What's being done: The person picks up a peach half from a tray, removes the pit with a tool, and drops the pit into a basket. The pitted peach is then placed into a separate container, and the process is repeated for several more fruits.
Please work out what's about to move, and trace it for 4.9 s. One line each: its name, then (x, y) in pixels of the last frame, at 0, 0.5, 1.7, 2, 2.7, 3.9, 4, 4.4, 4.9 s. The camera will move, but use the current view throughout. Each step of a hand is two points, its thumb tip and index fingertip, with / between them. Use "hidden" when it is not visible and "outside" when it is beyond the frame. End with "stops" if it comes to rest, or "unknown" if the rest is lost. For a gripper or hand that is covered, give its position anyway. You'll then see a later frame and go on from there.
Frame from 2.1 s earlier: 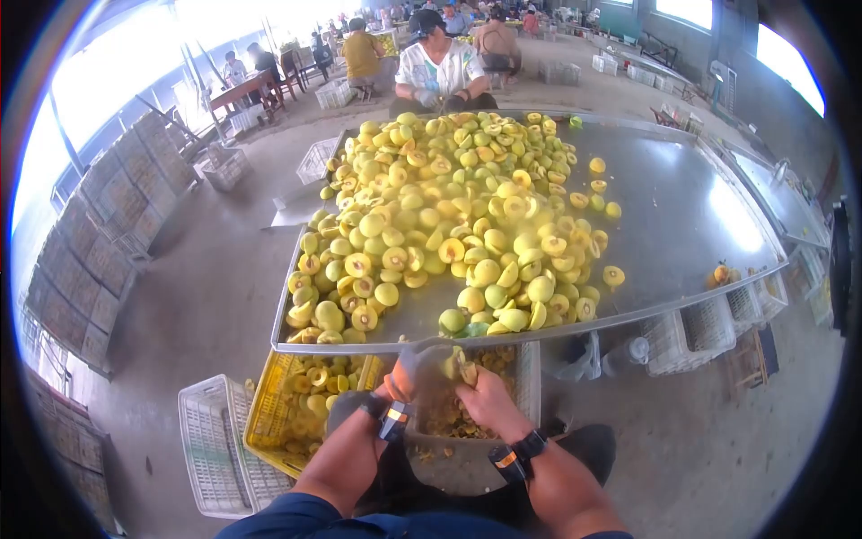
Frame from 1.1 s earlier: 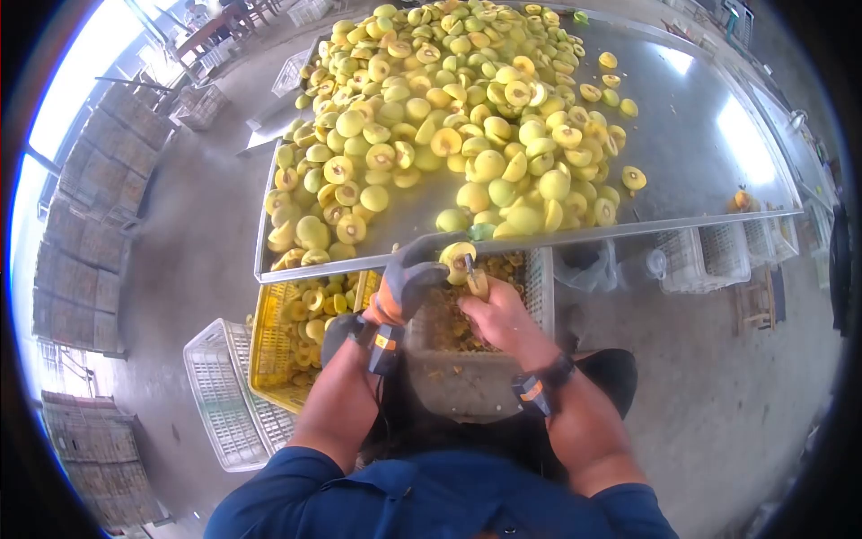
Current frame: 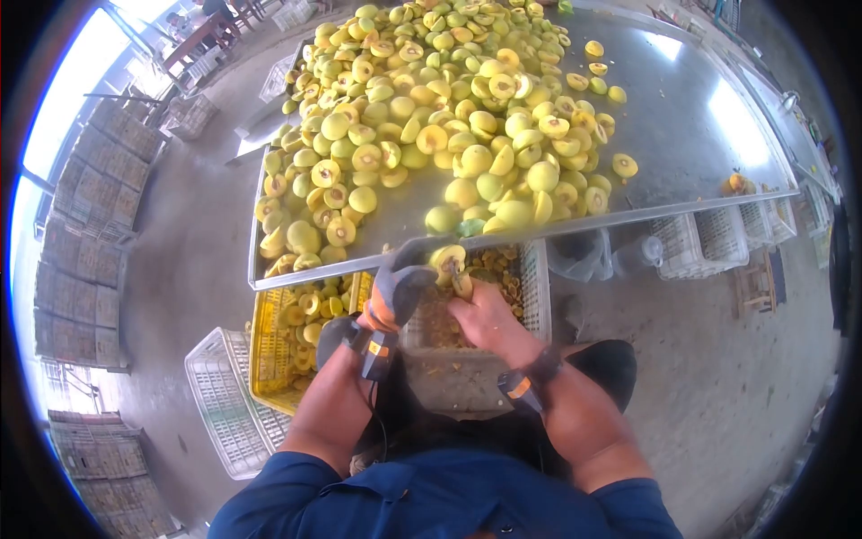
pitting tool with wooden handle: (461, 282) (441, 295) (444, 331) (463, 315) hidden (442, 237) (436, 243) (436, 237) (431, 246)
yellow peach half: (447, 261) (434, 270) (376, 280) hidden hidden hidden hidden hidden hidden
yellow peach half: hidden hidden hidden hidden (495, 154) (387, 226) (391, 222) (410, 219) (419, 239)
left hand: (433, 272)/(442, 238) (424, 261)/(418, 238) (365, 270)/(364, 246) (286, 302)/(291, 300) (500, 174)/(494, 138) (399, 214)/(406, 193) (404, 213)/(413, 193) (421, 206)/(434, 191) (418, 213)/(431, 209)
right hand: (452, 302)/(451, 299) (432, 321)/(436, 328) (444, 351)/(458, 353) (461, 337)/(470, 333) (616, 156)/(625, 155) (432, 260)/(437, 256) (427, 267)/(431, 260) (426, 256)/(423, 250) (420, 269)/(421, 274)

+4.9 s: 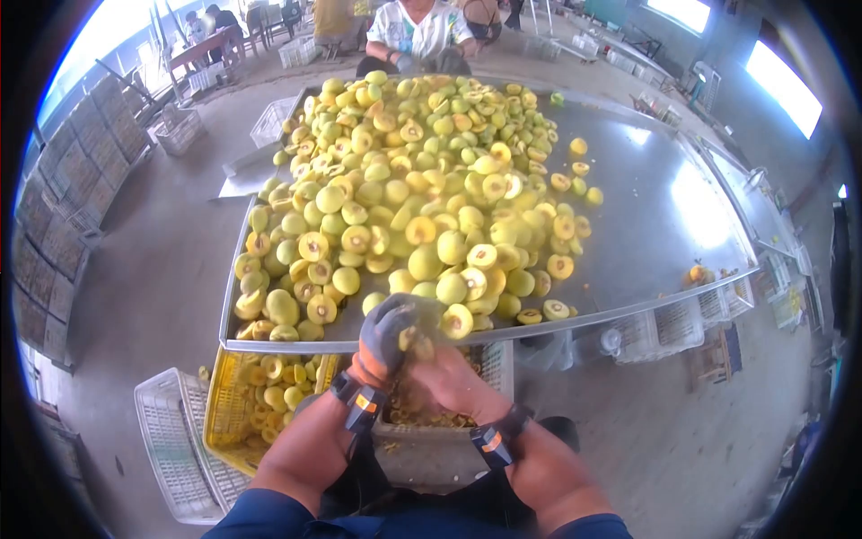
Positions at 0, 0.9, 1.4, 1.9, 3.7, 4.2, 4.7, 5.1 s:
pitting tool with wooden handle: (423, 348) (423, 359) (430, 379) (436, 416) (461, 376) (470, 370) (459, 370) (457, 403)
yellow peach half: (409, 337) (416, 330) (427, 349) (435, 383) hidden hidden hidden hidden
yellow peach half: hidden hidden hidden hidden (426, 314) (453, 350) (451, 350) (455, 367)
left hand: (412, 314)/(423, 309) (412, 325)/(414, 305) (418, 341)/(420, 316) (430, 359)/(439, 361) (437, 318)/(434, 299) (453, 359)/(448, 328) (448, 344)/(449, 322) (449, 363)/(451, 340)
right hand: (412, 368)/(411, 372) (410, 376)/(407, 366) (413, 389)/(411, 388) (421, 437)/(423, 445) (456, 394)/(460, 388) (459, 394)/(452, 402) (453, 387)/(453, 379) (446, 421)/(445, 426)

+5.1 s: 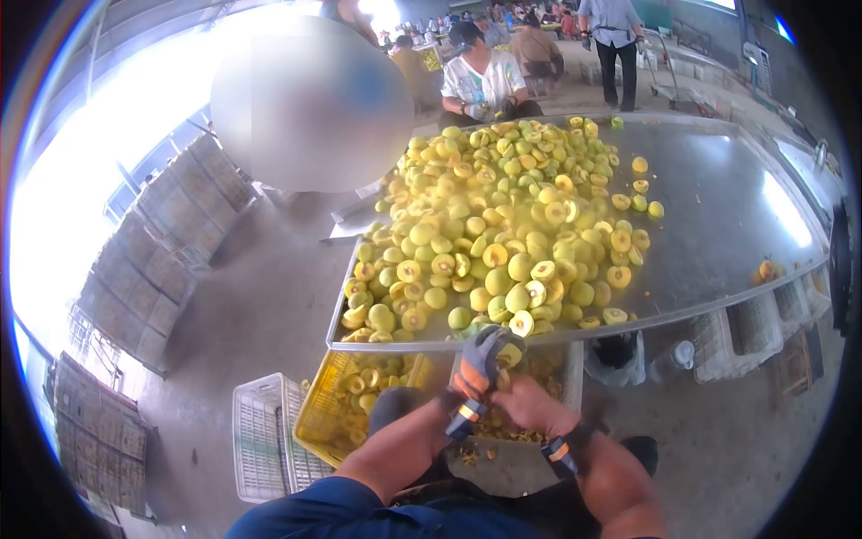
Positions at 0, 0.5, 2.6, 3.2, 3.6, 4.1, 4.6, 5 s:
pitting tool with wooden handle: (504, 379) (484, 399) (517, 374) (535, 326) (529, 326) (520, 341) (518, 344) (504, 347)
yellow peach half: (509, 354) (467, 355) hidden hidden hidden hidden hidden hidden
yellow peach half: hidden hidden hidden (518, 322) (511, 323) (507, 324) (509, 327) (500, 332)
left hand: (504, 350)/(506, 331) (476, 356)/(474, 342) (374, 341)/(378, 341) (502, 323)/(498, 308) (504, 331)/(504, 309) (507, 331)/(505, 314) (508, 331)/(508, 320) (486, 327)/(489, 308)
right hand: (492, 393)/(493, 399) (481, 418)/(486, 424) (516, 388)/(528, 381) (524, 327)/(534, 335) (516, 332)/(525, 339) (517, 353)/(526, 344) (513, 356)/(518, 348) (500, 358)/(504, 352)

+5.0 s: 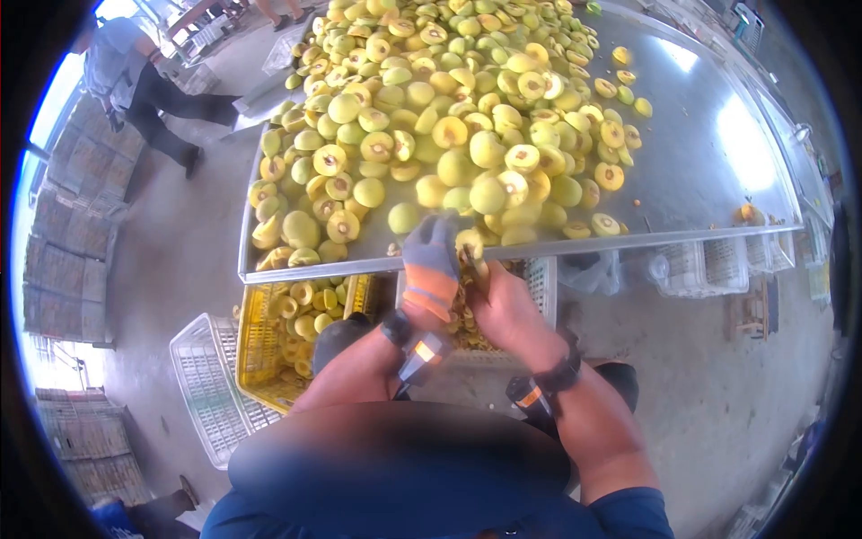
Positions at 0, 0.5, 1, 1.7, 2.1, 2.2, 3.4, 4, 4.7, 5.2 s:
pitting tool with wooden handle: (478, 269) hidden hidden (470, 329) (507, 285) (516, 272) (491, 275) (495, 280) (502, 278) (506, 280)
yellow peach half: hidden hidden hidden hidden (495, 192) (485, 189) (473, 249) (493, 257) (507, 262) (489, 257)
left hand: (448, 238)/(451, 210) (457, 227)/(451, 216) (468, 258)/(469, 223) (299, 263)/(287, 251) (502, 209)/(499, 169) (489, 204)/(488, 172) (474, 280)/(473, 228) (495, 261)/(502, 236) (508, 252)/(522, 243) (501, 254)/(505, 229)
right hand: (475, 288)/(478, 276) (458, 292)/(461, 284) (457, 320)/(462, 325) (478, 349)/(487, 335) (507, 306)/(518, 295) (511, 290)/(521, 283) (478, 297)/(470, 302) (480, 292)/(473, 279) (488, 293)/(484, 275) (496, 302)/(490, 287)

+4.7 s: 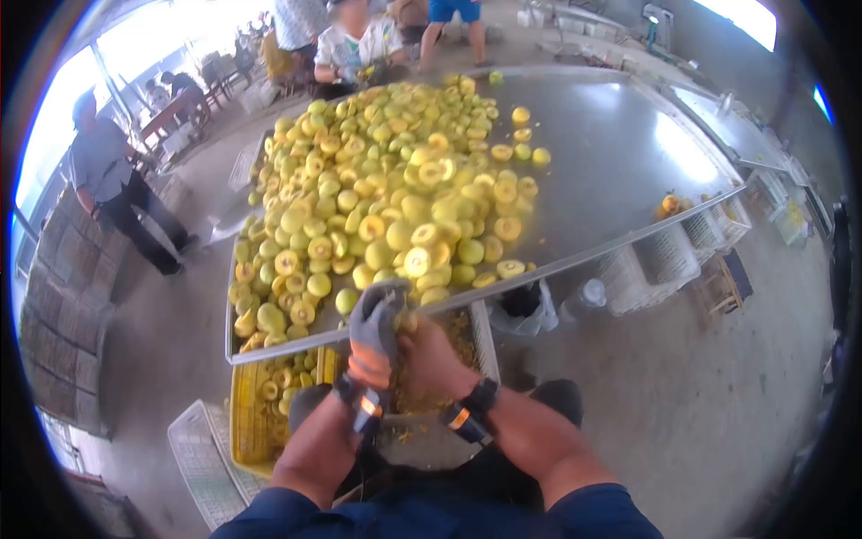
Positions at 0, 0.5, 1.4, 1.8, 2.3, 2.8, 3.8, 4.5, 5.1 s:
pitting tool with wooden handle: (408, 323) (407, 322) (401, 328) (392, 351) (399, 377) (406, 348) (407, 330) (394, 354) (415, 366)
yellow peach half: (399, 307) (385, 306) (392, 313) (389, 327) hidden hidden hidden hidden hidden
yellow peach half: hidden hidden hidden hidden (382, 313) (387, 307) (391, 313) (393, 329) hidden
left hand: (397, 300)/(407, 292) (394, 303)/(392, 285) (390, 302)/(389, 288) (399, 319)/(395, 304) (270, 339)/(270, 335) (387, 318)/(386, 296) (388, 325)/(380, 316) (390, 331)/(390, 309) (278, 348)/(276, 345)
right hand: (399, 335)/(396, 324) (401, 338)/(398, 330) (398, 344)/(394, 336) (381, 371)/(378, 369) (401, 394)/(405, 383) (410, 364)/(417, 356) (399, 349)/(394, 343) (389, 375)/(400, 384) (422, 383)/(426, 375)

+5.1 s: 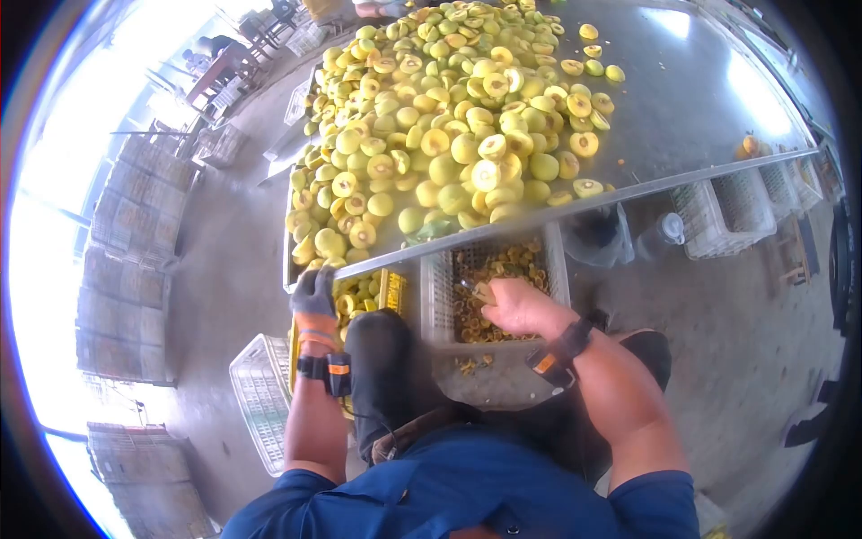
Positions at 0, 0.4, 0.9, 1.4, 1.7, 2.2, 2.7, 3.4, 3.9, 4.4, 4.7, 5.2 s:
pitting tool with wooden handle: (481, 291) (468, 285) (471, 256) (472, 244) (472, 250) (461, 255) (462, 254) (457, 263) (456, 279) (451, 282) (460, 285) hidden
yellow peach half: hidden (434, 195) (432, 210) (444, 227) (447, 227) (448, 234) (442, 237) (443, 239) (449, 255) (444, 256) (444, 253) hidden
left hand: (332, 273)/(330, 270) (443, 201)/(431, 185) (438, 211)/(433, 198) (446, 237)/(438, 213) (452, 240)/(444, 216) (444, 247)/(440, 226) (429, 227)/(433, 217) (436, 224)/(434, 210) (453, 247)/(449, 227) (445, 246)/(444, 231) (442, 247)/(435, 224) (415, 235)/(416, 215)
right hand: (487, 310)/(492, 301) (473, 303)/(479, 289) (471, 270)/(479, 266) (463, 260)/(461, 257) (463, 268)/(464, 263) (460, 276)/(460, 273) (455, 272)/(455, 269) (451, 286)/(440, 277) (450, 312)/(454, 319) (443, 309)/(442, 311) (455, 319)/(452, 321) (469, 330)/(471, 325)

